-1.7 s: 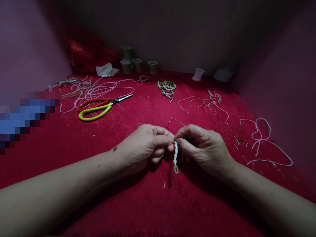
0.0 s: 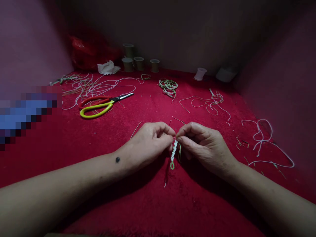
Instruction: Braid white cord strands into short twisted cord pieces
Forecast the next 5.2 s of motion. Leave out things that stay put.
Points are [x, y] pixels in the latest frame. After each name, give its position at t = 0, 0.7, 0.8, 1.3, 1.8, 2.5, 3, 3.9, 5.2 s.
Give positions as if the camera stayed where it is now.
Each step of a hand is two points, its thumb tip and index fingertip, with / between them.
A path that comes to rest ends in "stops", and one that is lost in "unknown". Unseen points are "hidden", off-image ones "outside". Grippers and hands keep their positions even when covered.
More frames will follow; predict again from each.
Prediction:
short green and white braided cord: [173, 153] [177, 151] [178, 152] [180, 152] [180, 150] [180, 147] [180, 147] [177, 149] [177, 148]
left hand: [174, 140]/[176, 140] [178, 141]/[178, 144] [178, 142]/[177, 145] [174, 140]/[177, 141] [174, 139]/[176, 142] [177, 131]/[174, 147] [179, 137]/[177, 148] [170, 135]/[170, 142] [180, 138]/[177, 142]
right hand: [177, 139]/[177, 140] [179, 138]/[178, 139] [179, 139]/[177, 140] [178, 139]/[177, 139] [177, 139]/[177, 140] [181, 139]/[180, 140] [182, 140]/[181, 142] [181, 141]/[179, 143] [180, 138]/[179, 131]

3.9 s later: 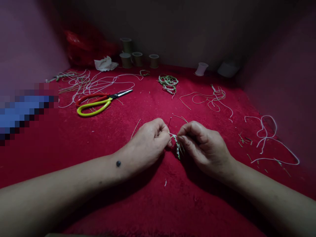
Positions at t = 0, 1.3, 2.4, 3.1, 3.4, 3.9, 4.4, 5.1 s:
left hand: [170, 132]/[170, 140] [180, 135]/[177, 140] [181, 136]/[180, 140] [180, 137]/[177, 132] [177, 134]/[175, 131] [182, 133]/[180, 134] [182, 133]/[177, 137] [176, 131]/[172, 137]
right hand: [182, 139]/[180, 141] [180, 136]/[180, 129] [198, 128]/[186, 120] [178, 140]/[178, 148] [181, 137]/[180, 145] [179, 134]/[181, 147] [174, 144]/[173, 146] [181, 137]/[177, 142]

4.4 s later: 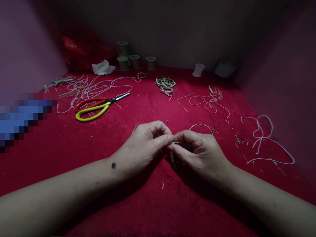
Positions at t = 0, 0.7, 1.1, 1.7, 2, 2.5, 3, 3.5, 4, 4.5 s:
short green and white braided cord: [172, 154] [172, 153] [181, 150] [181, 150] [180, 151] [171, 154] [170, 156] [174, 162] [175, 165] [173, 140]
left hand: [178, 137]/[173, 141] [172, 135]/[169, 140] [172, 136]/[170, 140] [173, 135]/[169, 139] [175, 133]/[170, 138] [171, 135]/[172, 139] [172, 136]/[168, 138] [176, 140]/[168, 143] [176, 145]/[169, 146] [175, 143]/[175, 140]
right hand: [171, 147]/[170, 149] [177, 141]/[174, 145] [177, 142]/[176, 148] [179, 142]/[177, 149] [180, 138]/[176, 140] [176, 138]/[177, 141] [176, 143]/[176, 145] [173, 147]/[178, 151] [173, 150]/[180, 155] [177, 137]/[177, 140]

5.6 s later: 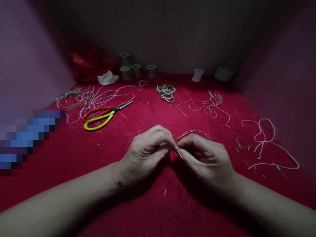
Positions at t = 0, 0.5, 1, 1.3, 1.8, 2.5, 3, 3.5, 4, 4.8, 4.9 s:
short green and white braided cord: [176, 148] [176, 146] [178, 142] [178, 144] [182, 142] [183, 141] [182, 140] [181, 139] [180, 140] stops
left hand: [171, 147]/[176, 149] [170, 151]/[177, 148] [172, 150]/[179, 151] [170, 152]/[178, 154] [170, 148]/[178, 152] [176, 149]/[173, 151] [177, 151]/[172, 154] stops
right hand: [180, 150]/[177, 149] [183, 154]/[176, 155] [184, 153]/[176, 155] [185, 151]/[181, 155] [174, 151]/[181, 156] [177, 148]/[180, 150] [177, 148]/[179, 151] [175, 148]/[178, 152] [176, 150]/[187, 154] [175, 150]/[185, 154] [177, 150]/[188, 155]

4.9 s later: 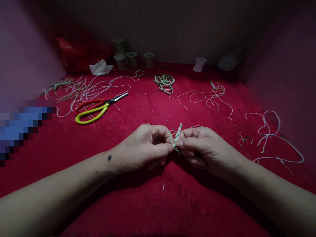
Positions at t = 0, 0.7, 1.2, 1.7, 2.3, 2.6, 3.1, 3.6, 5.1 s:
short green and white braided cord: [177, 135] [179, 134] [179, 135] [178, 134] [174, 137] [174, 138] [174, 138] [174, 139] [176, 149]
left hand: [176, 147]/[172, 149] [170, 134]/[169, 129] [176, 143]/[178, 144] [173, 145]/[178, 145] [173, 134]/[171, 138] [174, 135]/[172, 139] [175, 137]/[172, 143] [174, 138]/[171, 144] [175, 136]/[173, 144]
right hand: [176, 144]/[188, 150] [178, 140]/[188, 148] [180, 143]/[188, 149] [177, 140]/[188, 150] [184, 136]/[183, 135] [180, 140]/[176, 138] [178, 141]/[177, 139] [178, 142]/[176, 142] [177, 141]/[179, 147]

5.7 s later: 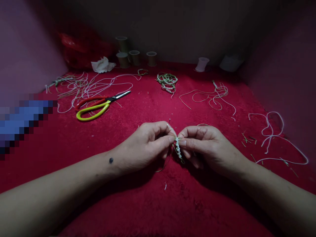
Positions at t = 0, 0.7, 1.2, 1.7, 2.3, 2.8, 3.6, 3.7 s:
short green and white braided cord: [178, 149] [178, 147] [179, 135] [178, 132] [181, 129] stops
left hand: [179, 138]/[176, 144] [176, 135]/[175, 144] [180, 140]/[176, 141] [176, 140]/[178, 139] [175, 142]/[177, 139] [171, 144]/[175, 142] [175, 145]/[174, 154] [175, 146]/[173, 155]
right hand: [178, 142]/[182, 149] [178, 140]/[180, 146] [184, 140]/[182, 141] [184, 143]/[176, 143] [185, 146]/[176, 143] stops

